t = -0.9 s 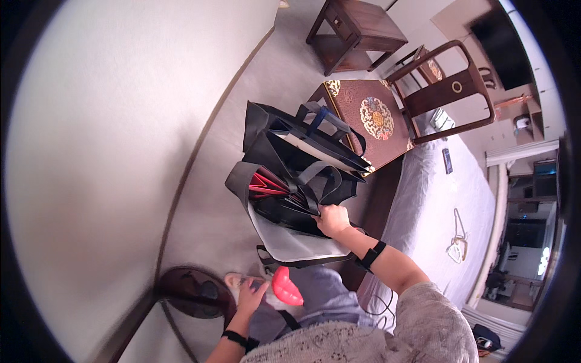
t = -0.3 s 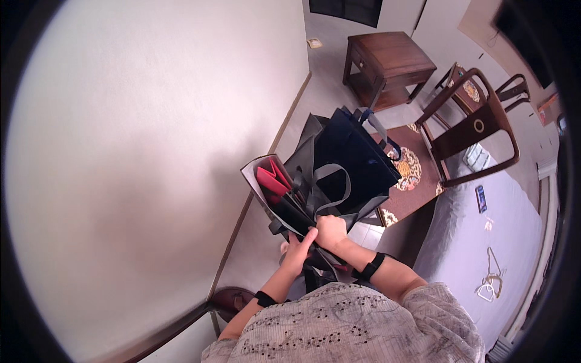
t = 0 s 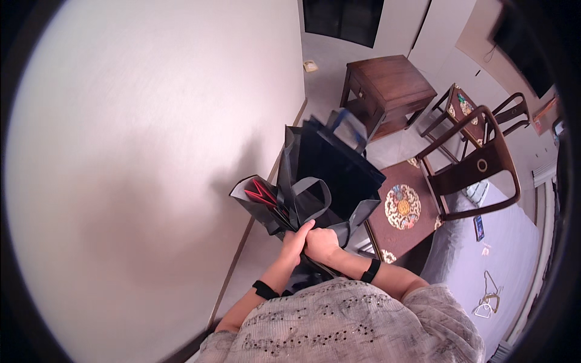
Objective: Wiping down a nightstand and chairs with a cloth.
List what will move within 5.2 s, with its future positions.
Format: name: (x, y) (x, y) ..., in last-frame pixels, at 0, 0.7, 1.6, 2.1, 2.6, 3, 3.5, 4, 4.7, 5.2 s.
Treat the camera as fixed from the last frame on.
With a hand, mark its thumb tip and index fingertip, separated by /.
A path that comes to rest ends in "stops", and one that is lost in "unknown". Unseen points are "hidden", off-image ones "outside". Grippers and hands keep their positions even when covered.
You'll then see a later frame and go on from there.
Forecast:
bundle of shopping bags: (313, 191) (342, 80) (385, 32) (375, 20) (361, 14) (359, 11) (364, 26) (394, 31) (410, 39) (356, 29)
left hand: (310, 222)/(302, 228) (316, 90)/(317, 81) (373, 30)/(375, 34) (362, 24)/(363, 27) (349, 15)/(350, 18) (357, 13)/(350, 12) (347, 10)/(346, 12) (339, 16)/(337, 16) (368, 11)/(365, 11) (318, 11)/(311, 13)
right hand: (307, 244)/(313, 244) (367, 55)/(372, 48) (364, 20)/(376, 28) (350, 17)/(368, 14) (354, 21)/(363, 15) (353, 23)/(358, 22) (365, 31)/(369, 35) (391, 36)/(393, 41) (408, 44)/(412, 48) (381, 30)/(384, 31)

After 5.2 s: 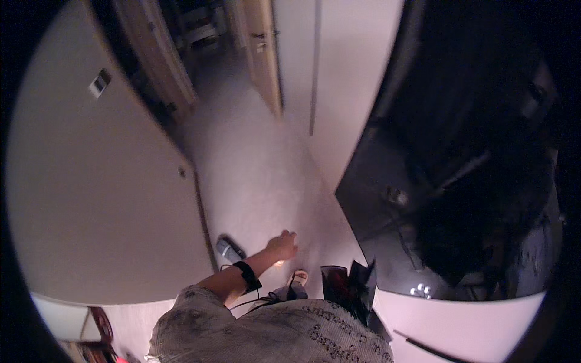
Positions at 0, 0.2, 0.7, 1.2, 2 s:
bundle of shopping bags: (350, 292) (338, 254) (299, 167) (269, 132) (224, 89)
left hand: (297, 250)/(293, 237) (252, 233)/(245, 222) (237, 229)/(228, 227) (236, 249)/(240, 256) (190, 168)/(190, 174)
right hand: (362, 332)/(369, 333) (362, 292)/(370, 288) (325, 188)/(333, 184) (292, 138)/(300, 135) (240, 86)/(246, 83)

